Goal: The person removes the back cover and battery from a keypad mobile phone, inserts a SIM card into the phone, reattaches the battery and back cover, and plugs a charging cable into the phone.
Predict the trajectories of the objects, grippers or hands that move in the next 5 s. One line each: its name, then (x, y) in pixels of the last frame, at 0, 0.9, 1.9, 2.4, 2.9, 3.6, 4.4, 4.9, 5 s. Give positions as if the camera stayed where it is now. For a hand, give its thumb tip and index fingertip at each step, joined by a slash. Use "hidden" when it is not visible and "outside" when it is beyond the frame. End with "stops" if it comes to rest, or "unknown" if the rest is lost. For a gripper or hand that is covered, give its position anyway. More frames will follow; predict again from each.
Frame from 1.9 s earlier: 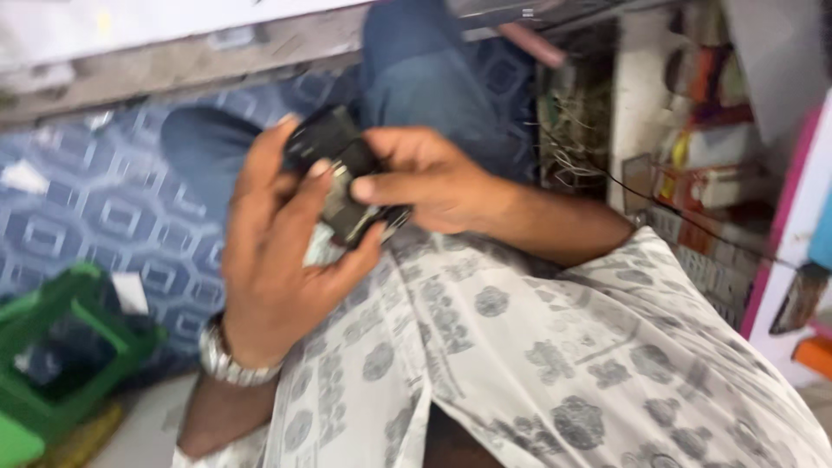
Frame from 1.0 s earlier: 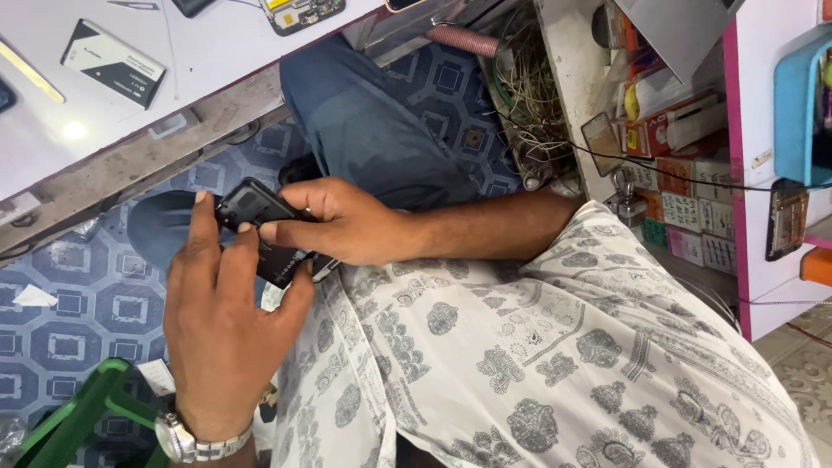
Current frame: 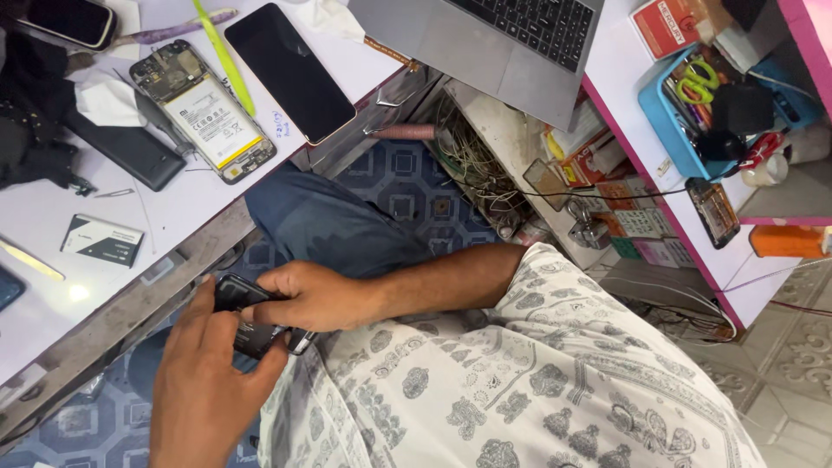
black keypad mobile phone: (259, 316) (196, 368) (96, 461) outside outside outside outside outside outside
black phone battery: (255, 335) (181, 397) hidden hidden hidden hidden hidden hidden hidden
left hand: (279, 344)/(237, 319) (219, 405)/(155, 391) outside/(103, 463) outside outside outside outside outside outside
right hand: (250, 318)/(243, 323) (233, 351)/(191, 364) (140, 428)/(122, 448) (131, 458)/outside (141, 464)/outside outside outside outside outside

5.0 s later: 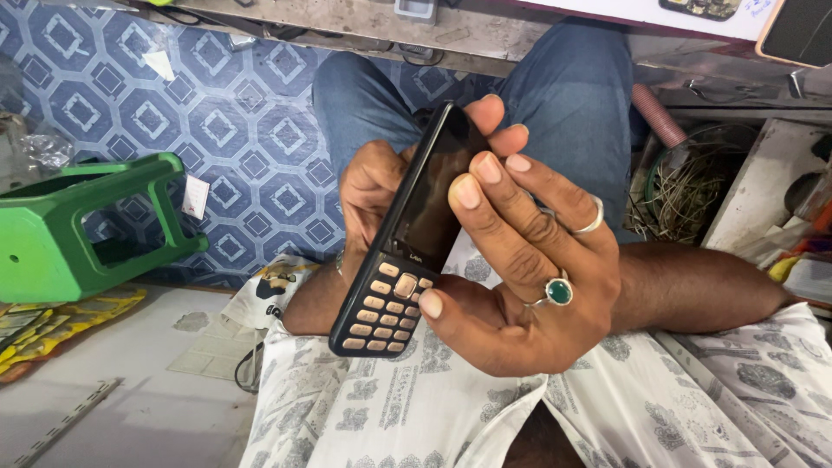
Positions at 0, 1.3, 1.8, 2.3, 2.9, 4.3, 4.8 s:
black keypad mobile phone: (407, 234) (374, 240) stops
left hand: (355, 222)/(413, 191) (345, 211)/(385, 213) (365, 227)/(383, 217) (348, 233)/(380, 218) (349, 255)/(381, 206) (369, 201)/(376, 215) (331, 251)/(381, 204)
right hand: (431, 279)/(422, 287) (391, 291)/(374, 292) (394, 292)/(383, 290) (392, 293)/(376, 291) (396, 289)/(382, 286) (394, 292)/(387, 287) (400, 290)/(381, 290)

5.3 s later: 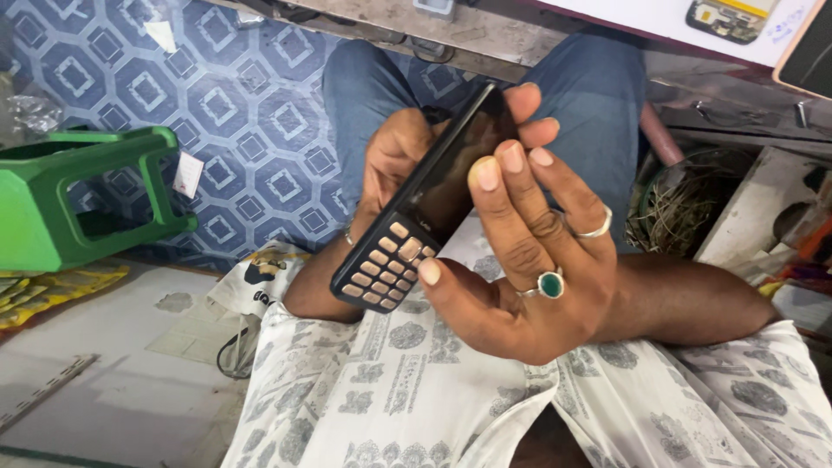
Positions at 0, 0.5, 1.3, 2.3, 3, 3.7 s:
black keypad mobile phone: (425, 202) (431, 199) (480, 139) (530, 134) (567, 150) (588, 180)
black phone battery: hidden hidden hidden (503, 147) (490, 190) (472, 229)
left hand: (387, 219)/(433, 172) (380, 211)/(437, 164) (478, 186)/(464, 131) (500, 159)/(492, 124) (492, 198)/(495, 172) (508, 225)/(496, 225)
right hand: (439, 254)/(428, 253) (442, 249)/(434, 248) (488, 246)/(515, 129) (539, 134)/(517, 119) (575, 166)/(551, 135) (591, 202)/(573, 156)

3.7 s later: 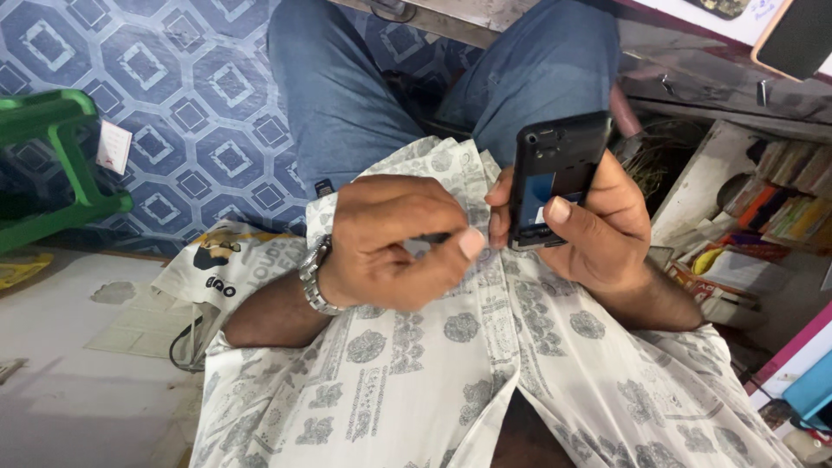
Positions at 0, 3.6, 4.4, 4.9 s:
black keypad mobile phone: (556, 179) (536, 175) (388, 159) (385, 160)
right hand: (559, 203)/(540, 152) (546, 167)/(530, 145) (533, 320)/(540, 326) (501, 344)/(519, 338)

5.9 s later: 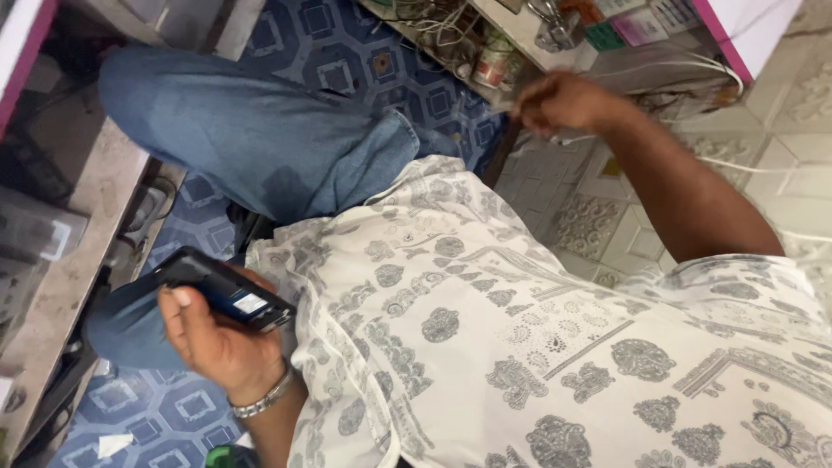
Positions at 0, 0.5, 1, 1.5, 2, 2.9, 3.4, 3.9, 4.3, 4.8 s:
black keypad mobile phone: (226, 290) (242, 329) (302, 279) (298, 258) (307, 294) (327, 344) (369, 319) (370, 314) (368, 300) (361, 290)
white charging cable: (650, 130) (579, 240) (677, 373) (632, 153) (544, 166) (276, 442) (359, 368) (344, 436) (328, 443) (309, 408)
left hand: (178, 291)/(199, 276) (274, 305)/(243, 272) (342, 249)/(308, 225) (329, 219)/(298, 209) (322, 263)/(296, 246) (358, 337)/(322, 323) (390, 327)/(351, 315) (395, 318)/(361, 307) (391, 305)/(362, 296) (385, 297)/(366, 289)
right hand: (514, 112)/(499, 114) (417, 128)/(389, 127) (470, 211)/(447, 221) (498, 311)/(468, 309) (354, 238)/(336, 236) (364, 236)/(321, 257) (428, 228)/(403, 234) (444, 265)/(395, 293) (407, 262)/(370, 278) (403, 248)/(355, 270)

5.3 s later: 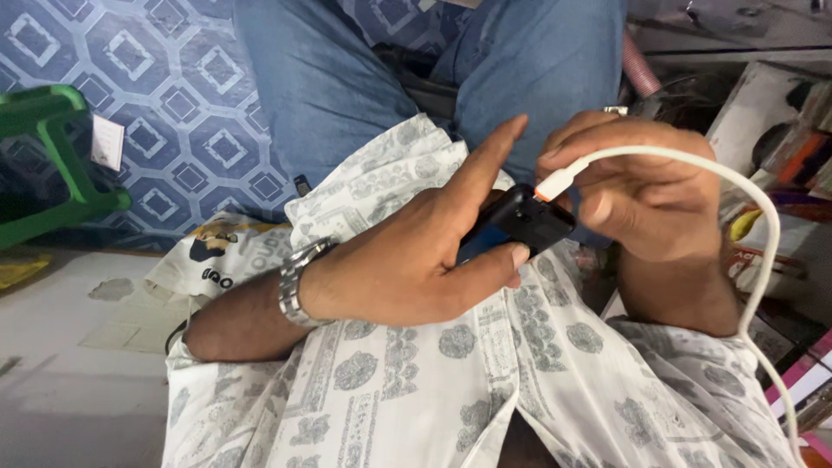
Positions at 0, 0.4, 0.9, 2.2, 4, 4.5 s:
black keypad mobile phone: (514, 230) (520, 245) (576, 224) (585, 256) hidden hidden
white charging cable: (764, 208) (762, 192) (811, 214) (831, 330) hidden hidden
left hand: (528, 263)/(523, 122) (522, 269)/(536, 124) (558, 315)/(590, 193) (556, 281)/(631, 224) unknown
right hand: (589, 205)/(563, 157) (598, 181)/(570, 161) (672, 166)/(631, 167) (701, 190)/(650, 184) outside outside

